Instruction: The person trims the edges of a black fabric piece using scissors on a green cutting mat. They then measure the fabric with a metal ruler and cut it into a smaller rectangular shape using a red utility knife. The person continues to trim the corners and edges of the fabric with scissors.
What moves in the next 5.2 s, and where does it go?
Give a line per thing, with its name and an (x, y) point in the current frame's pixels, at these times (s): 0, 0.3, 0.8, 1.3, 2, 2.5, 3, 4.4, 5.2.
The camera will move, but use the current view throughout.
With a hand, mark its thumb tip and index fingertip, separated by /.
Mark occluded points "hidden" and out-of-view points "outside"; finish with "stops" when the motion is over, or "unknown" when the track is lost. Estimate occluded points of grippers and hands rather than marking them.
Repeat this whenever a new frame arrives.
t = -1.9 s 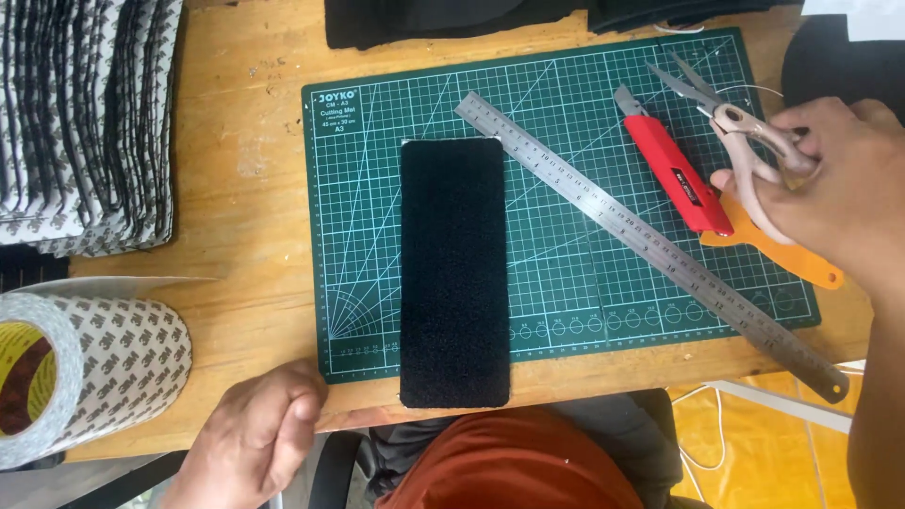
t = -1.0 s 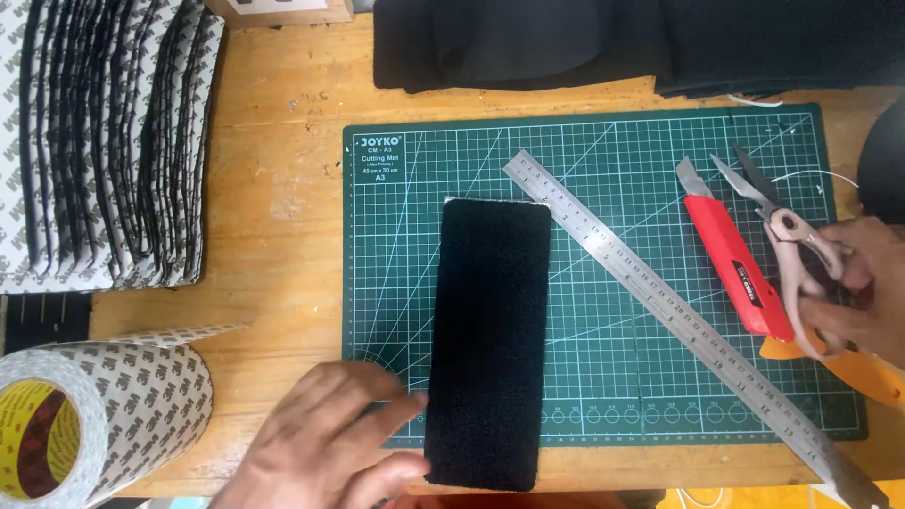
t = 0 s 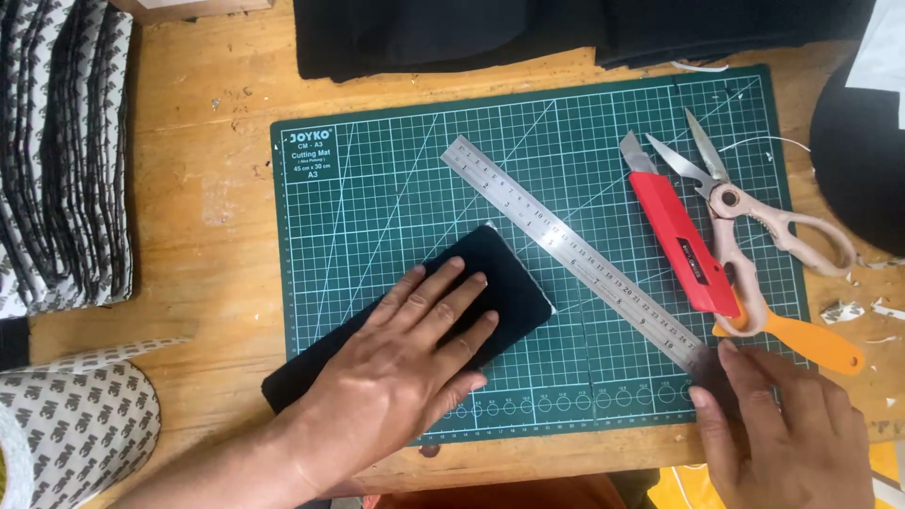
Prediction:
metal ruler: (625, 297) (629, 304) (629, 306) (615, 307) (528, 313) stops
left hand: (481, 379)/(499, 315) (490, 394)/(496, 353) (499, 380)/(522, 337) (512, 377)/(533, 335) (529, 380)/(531, 306) (536, 384)/(536, 297) (548, 383)/(542, 304) (546, 381)/(545, 296) (550, 388)/(543, 296)
right hand: (696, 398)/(729, 352) (687, 412)/(716, 363) (711, 454)/(742, 414) (650, 501)/(686, 420) outside/(576, 443) outside/(571, 427) outside/(573, 433) outside/(563, 436) outside/(568, 443)

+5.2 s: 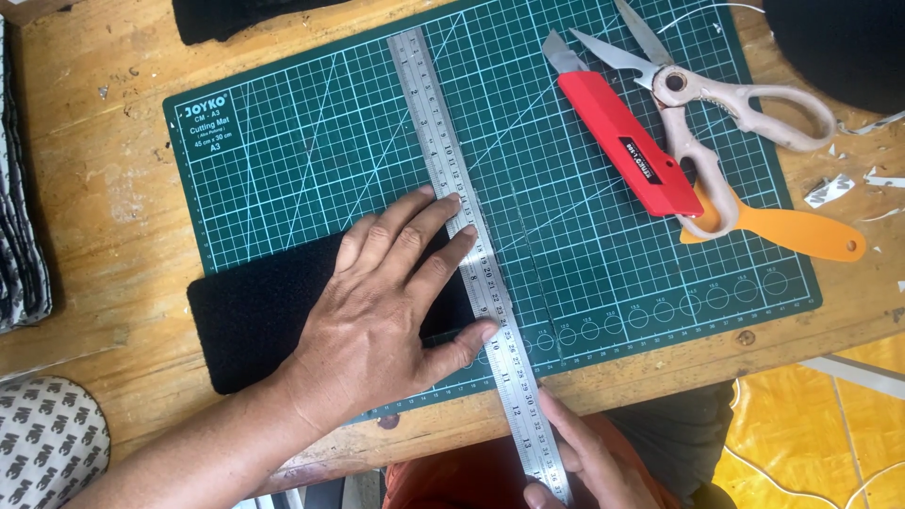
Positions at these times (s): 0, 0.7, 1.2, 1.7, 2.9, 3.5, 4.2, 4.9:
black rectangular fabric piece: (349, 294) (348, 296) (348, 298) (343, 301) stops
red utility knife: (625, 137) (625, 137) (625, 137) (619, 135) (527, 295) (519, 292) (509, 286) (508, 290)
right hand: (533, 499)/(549, 395) (529, 497)/(548, 395) (626, 424)/(622, 361) (631, 183)/(635, 123) (526, 354)/(541, 287) (515, 346)/(530, 284) (511, 347)/(514, 283) (515, 350)/(513, 294)

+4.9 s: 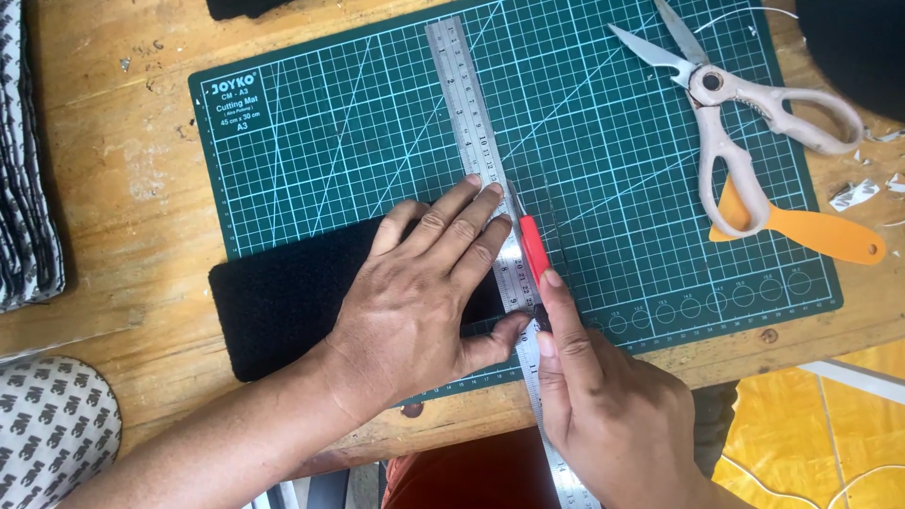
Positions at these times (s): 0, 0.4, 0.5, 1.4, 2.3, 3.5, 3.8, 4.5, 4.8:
red utility knife: (542, 279) (544, 287) (545, 290) (556, 332) (570, 391) (566, 353) (566, 351) (564, 370) (575, 397)
right hand: (546, 340)/(549, 282) (550, 357)/(556, 295) (550, 359)/(555, 298) (560, 402)/(568, 339) (576, 467)/(588, 404) (574, 425)/(590, 370) (574, 425)/(589, 367) (577, 445)/(582, 379) (597, 471)/(599, 413)

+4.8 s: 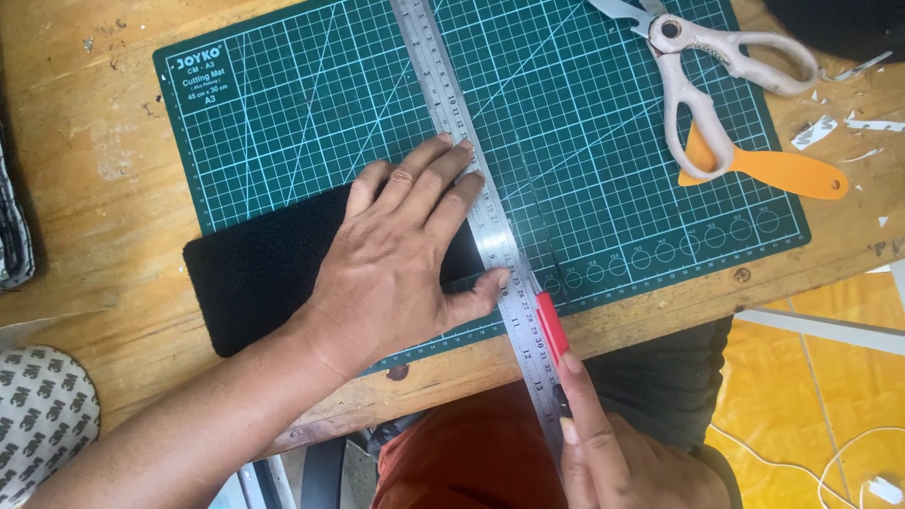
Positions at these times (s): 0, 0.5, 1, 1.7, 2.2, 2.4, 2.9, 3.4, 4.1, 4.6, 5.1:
metal ruler: (491, 228) (475, 234) (468, 225) (464, 215) (466, 215) (464, 214) (461, 216) (454, 217) (463, 226) (464, 217) (471, 233)
red utility knife: (557, 348) (628, 235) (640, 129) stops
left hand: (508, 276)/(480, 177) (491, 271)/(460, 177) (476, 259)/(458, 162) (477, 257)/(457, 174) (479, 254)/(460, 173) (480, 254)/(458, 173) (476, 250)/(456, 173) (459, 227)/(446, 180) stops
right hand: (584, 420)/(581, 359) (640, 291)/(679, 224) (550, 251)/(526, 186) (528, 235)/(526, 230) (538, 233)/(538, 219) (550, 242)/(552, 230) (638, 280)/(637, 265) (628, 398)/(630, 381) (578, 282)/(528, 228) (611, 406)/(626, 432) (557, 360)/(551, 339)

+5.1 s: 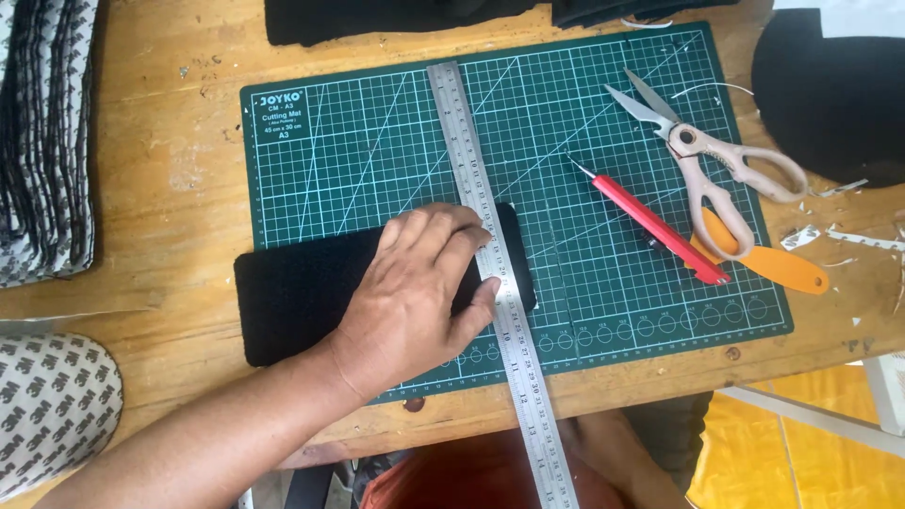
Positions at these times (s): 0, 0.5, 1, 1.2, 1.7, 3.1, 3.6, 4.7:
metal ruler: (502, 288) (502, 290) (499, 291) (498, 288) (497, 290) (619, 213) (590, 173) (590, 173)
left hand: (497, 283)/(488, 239) (496, 284)/(484, 238) (498, 286)/(486, 242) (497, 288)/(485, 249) (478, 272)/(481, 234) (496, 263)/(464, 217) (485, 245)/(447, 213) (389, 253)/(330, 194)
right hand: (549, 412)/(544, 391) (571, 485)/(549, 461) (589, 452)/(590, 464) (606, 390)/(610, 436) (553, 505)/(551, 454) (774, 331)/(822, 304) (556, 267)/(559, 211) (490, 245)/(485, 207)

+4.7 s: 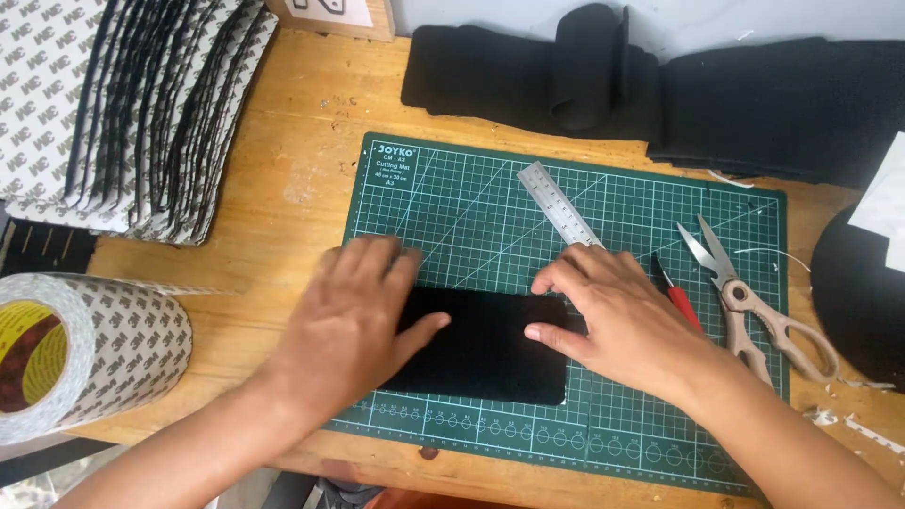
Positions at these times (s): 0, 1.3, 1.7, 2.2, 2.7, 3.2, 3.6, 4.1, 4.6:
black rectangular fabric piece: (441, 342) (423, 342) (441, 289) (451, 287) (447, 286) (447, 292) (440, 290) (439, 290) (423, 272)
scissors with pale pink handles: (740, 297) (740, 297) (740, 297) (740, 297) (740, 297) (740, 294) (737, 290) (775, 284) (611, 307)
left hand: (449, 322)/(414, 254) (327, 305)/(318, 228) (311, 264)/(284, 199) (563, 302)/(576, 243) (558, 289)/(558, 272) (556, 293)/(548, 284) (559, 304)/(544, 291) (557, 289)/(550, 281) (538, 269)/(527, 268)
right hand: (534, 337)/(538, 299) (549, 327)/(537, 304) (584, 304)/(576, 285) (578, 321)/(578, 257) (751, 359)/(778, 319) (777, 354)/(782, 299) (765, 360)/(768, 298) (796, 375)/(816, 273) (608, 383)/(571, 316)

